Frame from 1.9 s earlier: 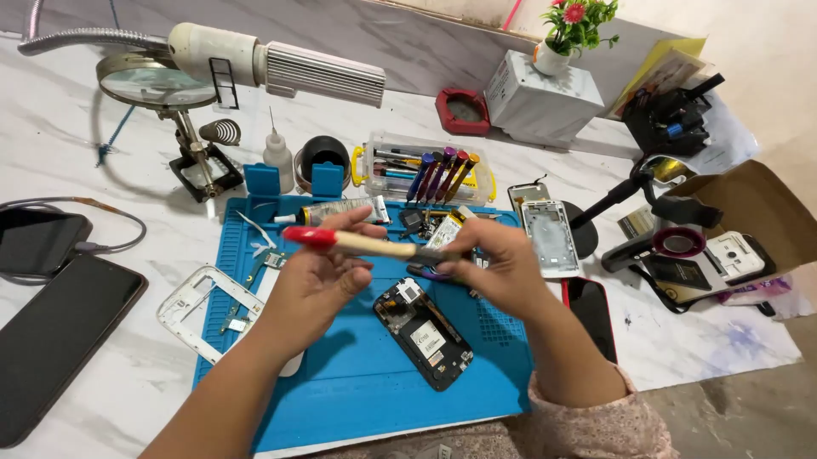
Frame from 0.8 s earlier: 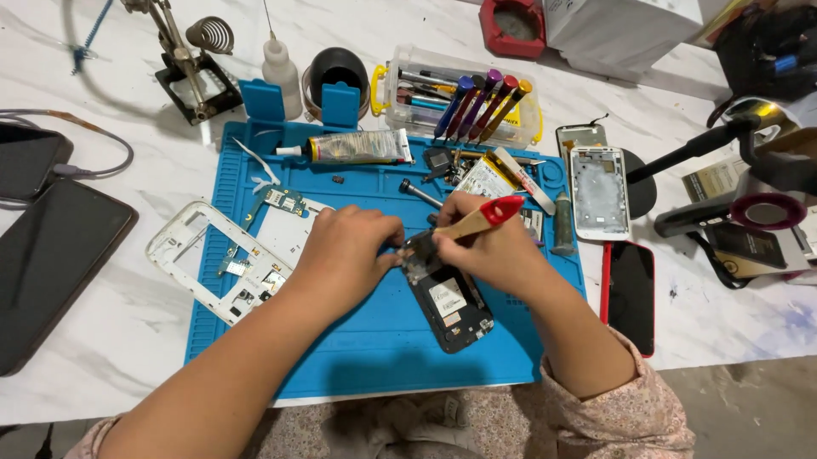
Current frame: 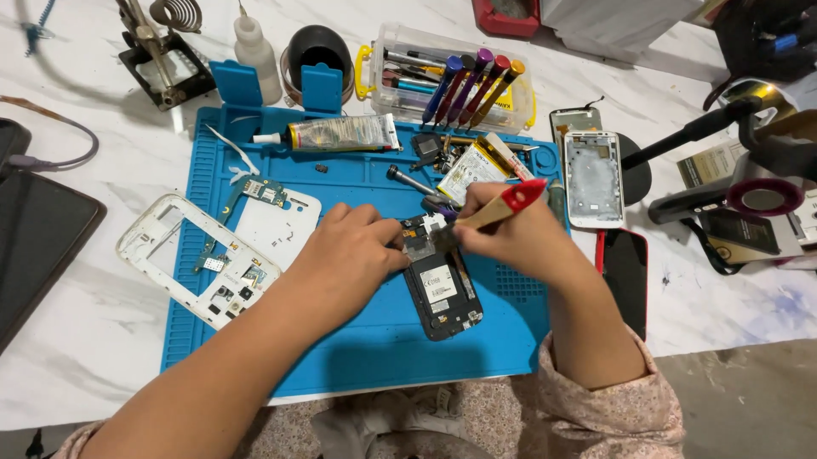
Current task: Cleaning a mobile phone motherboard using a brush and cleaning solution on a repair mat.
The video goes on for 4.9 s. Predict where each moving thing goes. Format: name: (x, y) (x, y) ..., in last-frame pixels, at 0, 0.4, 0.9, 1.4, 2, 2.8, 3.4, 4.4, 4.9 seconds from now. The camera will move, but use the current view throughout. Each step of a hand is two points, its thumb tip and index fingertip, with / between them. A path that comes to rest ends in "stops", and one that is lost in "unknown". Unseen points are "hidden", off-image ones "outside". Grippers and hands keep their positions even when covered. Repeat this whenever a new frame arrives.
wooden brush with red handle tip: (489, 213) (496, 218) (478, 232) (497, 201) (498, 199) (529, 186) (532, 188) (487, 240) (468, 263)
translucent needle-tip squeeze bottle: (257, 60) (257, 60) (257, 60) (257, 60) (257, 60) (269, 65) (364, 275) (391, 208) (419, 207)
black opened phone chassis with motherboard: (439, 277) (436, 278) (433, 283) (441, 275) (451, 277) (494, 299) stops
left hand: (386, 260)/(394, 266) (389, 258)/(391, 271) (397, 264)/(393, 260) (387, 266)/(397, 257) (396, 245)/(405, 241) (268, 68)/(247, 37) (379, 252)/(371, 220) (407, 228)/(403, 199) (412, 245)/(412, 208)
right hand: (459, 233)/(466, 225) (456, 233)/(462, 228) (438, 256)/(449, 251) (452, 213)/(460, 207) (464, 215)/(469, 213) (489, 182)/(499, 190) (490, 181)/(499, 189) (446, 253)/(451, 250) (426, 264)/(441, 270)

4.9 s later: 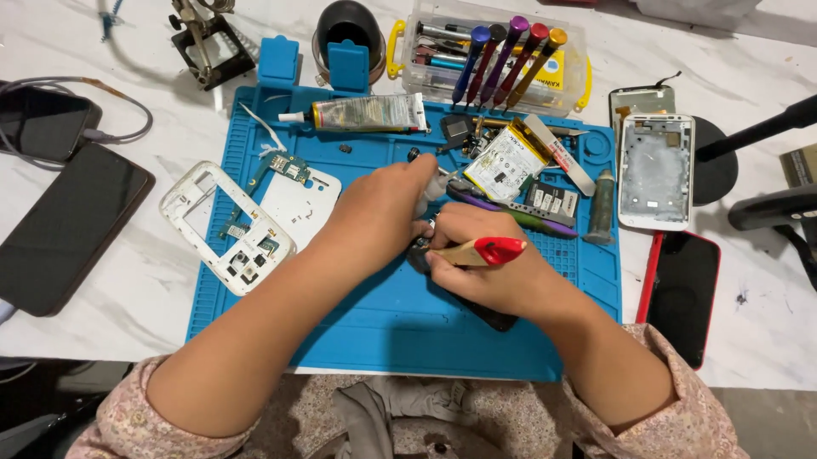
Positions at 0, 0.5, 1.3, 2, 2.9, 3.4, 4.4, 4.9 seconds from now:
wooden brush with red handle tip: (470, 254) (466, 265) (464, 270) (595, 185) (615, 182) stops
translucent needle-tip squeeze bottle: (430, 190) (432, 191) (419, 199) (404, 219) (404, 214) (395, 193) (391, 194) (380, 202)
left hand: (420, 230)/(420, 191) (419, 232)/(420, 192) (418, 230)/(416, 202) (383, 248)/(406, 206) (368, 200)/(413, 197) (374, 188)/(407, 182) (374, 189)/(405, 182) (367, 190)/(394, 190)
right hand: (424, 250)/(441, 258) (422, 260)/(439, 265) (441, 279)/(459, 280) (529, 178)/(540, 183) (550, 169)/(563, 174) (548, 170)/(557, 177) stops

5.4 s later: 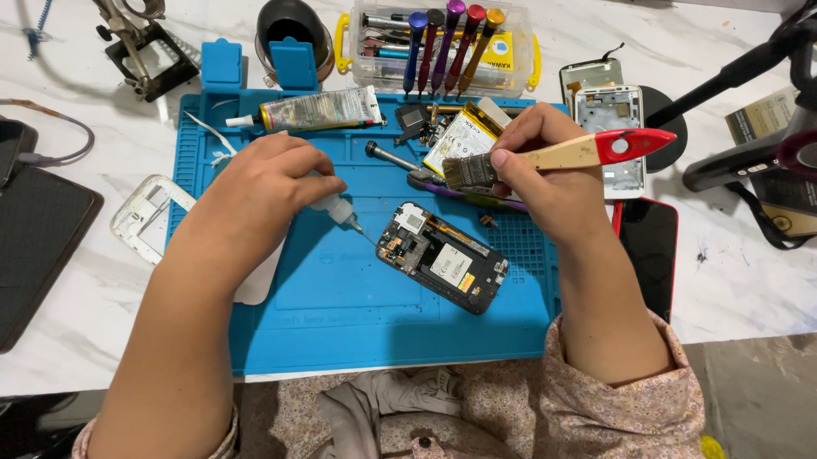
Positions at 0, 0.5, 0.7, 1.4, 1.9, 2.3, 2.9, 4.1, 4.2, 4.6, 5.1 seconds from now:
wooden brush with red handle tip: (559, 157) (496, 197) (466, 215) (473, 211) (474, 210) (474, 214) (472, 217) (475, 213) (476, 213) (481, 200) (484, 186)
translucent needle-tip squeeze bottle: (327, 201) (333, 182) (296, 136) (238, 50) (239, 25) (231, 16) (234, 8) (234, 49) stops
white phone mid-frame with cutouts: (153, 221) (153, 221) (153, 221) (153, 221) (153, 221) (153, 221) (153, 221) (222, 246) (217, 247) (197, 241) (197, 241)
left hand: (306, 196)/(339, 186) (314, 195)/(341, 162) (304, 160)/(282, 121) (252, 71)/(220, 37) (240, 41)/(221, 15) (245, 31)/outside (226, 71)/(196, 4) (244, 73)/(217, 37) (234, 74)/(193, 27) (384, 222)/(394, 202) (384, 228)/(389, 214)
right hand: (494, 151)/(505, 153) (447, 210)/(458, 213) (429, 228)/(446, 229) (440, 226)/(455, 226) (445, 228)/(460, 228) (443, 229)/(458, 229) (443, 230)/(461, 229) (440, 232)/(459, 229) (440, 235)/(457, 228) (440, 216)/(443, 212) (446, 207)/(452, 203)

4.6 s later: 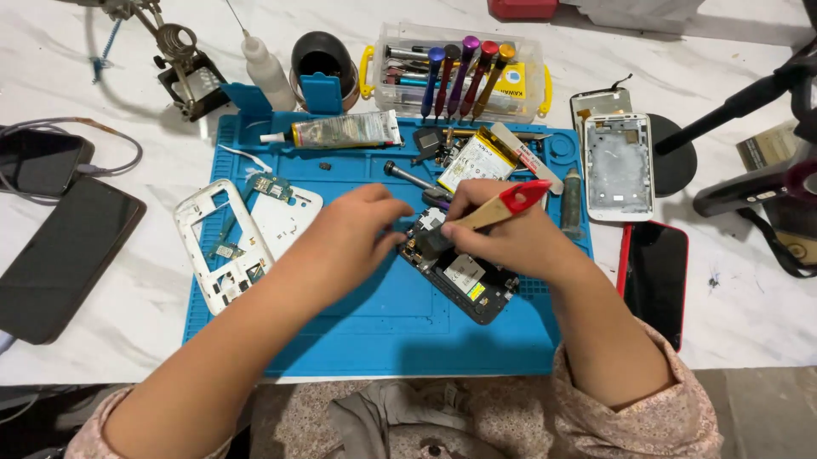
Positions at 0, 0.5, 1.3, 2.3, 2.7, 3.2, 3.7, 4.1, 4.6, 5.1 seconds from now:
wooden brush with red handle tip: (485, 215) (489, 203) (489, 210) (504, 206) (464, 224) (449, 232) (454, 228) (452, 229) (462, 229) (459, 240)
right hand: (446, 229)/(450, 226) (452, 222)/(459, 218) (448, 230)/(461, 226) (458, 216)/(470, 218) (423, 227)/(435, 229) (411, 235)/(417, 240) (415, 233)/(424, 242) (412, 233)/(423, 245) (417, 231)/(429, 240) (424, 249)/(436, 258)

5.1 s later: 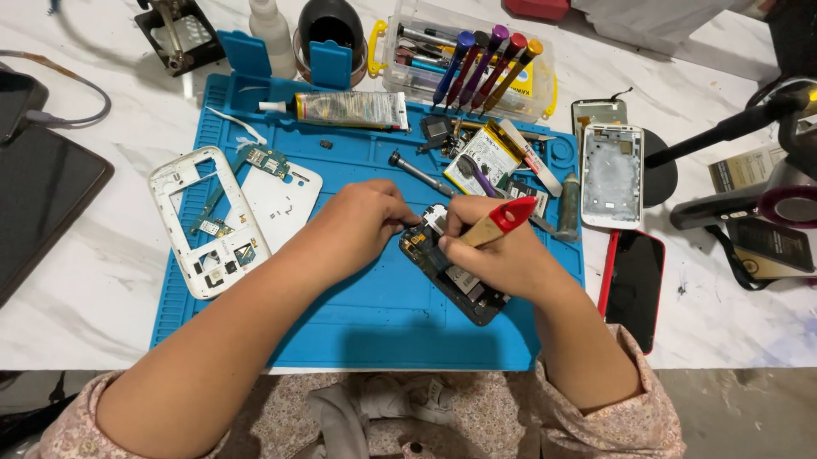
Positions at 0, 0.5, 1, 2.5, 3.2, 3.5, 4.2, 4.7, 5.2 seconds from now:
wooden brush with red handle tip: (481, 233) (523, 206) (498, 227) (501, 238) (496, 231) (502, 220) (513, 204) (506, 213) (528, 235)
left hand: (397, 220)/(410, 220) (419, 231)/(427, 229) (411, 261)/(410, 260) (403, 259)/(404, 255) (401, 261)/(401, 257) (403, 259)/(403, 255) (402, 223)/(409, 219) (405, 227)/(414, 213) (403, 226)/(414, 212)
right hand: (444, 240)/(456, 251) (477, 208)/(485, 215) (449, 234)/(458, 232) (455, 232)/(469, 238) (455, 229)/(469, 237) (461, 226)/(474, 226) (468, 195)/(473, 192) (464, 213)/(472, 221) (493, 240)/(499, 245)

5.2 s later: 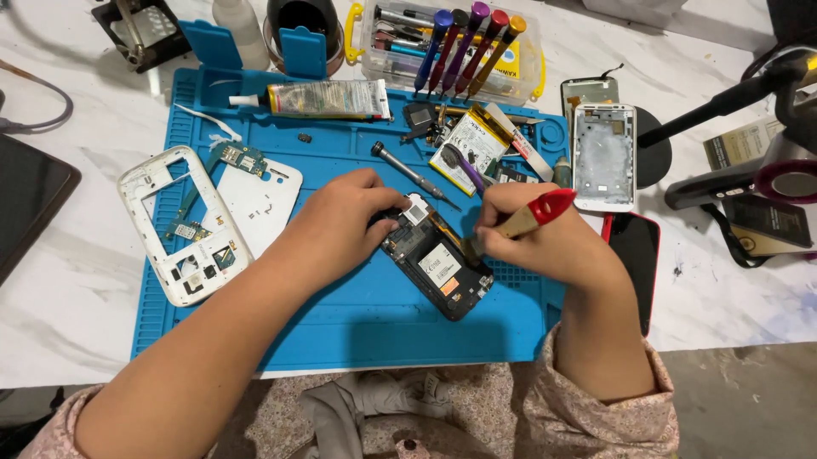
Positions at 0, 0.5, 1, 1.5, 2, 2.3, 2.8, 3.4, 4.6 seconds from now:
wooden brush with red handle tip: (517, 224) (515, 228) (515, 233) (501, 235) (507, 223) (505, 218) (499, 231) (491, 247) (483, 257)
right hand: (480, 231)/(487, 236) (469, 228)/(480, 236) (475, 234)/(490, 247) (477, 248)/(487, 261) (478, 237)/(481, 246) (479, 235)/(489, 246) (450, 238)/(464, 252) (446, 256)/(464, 266) (428, 271)/(452, 277)

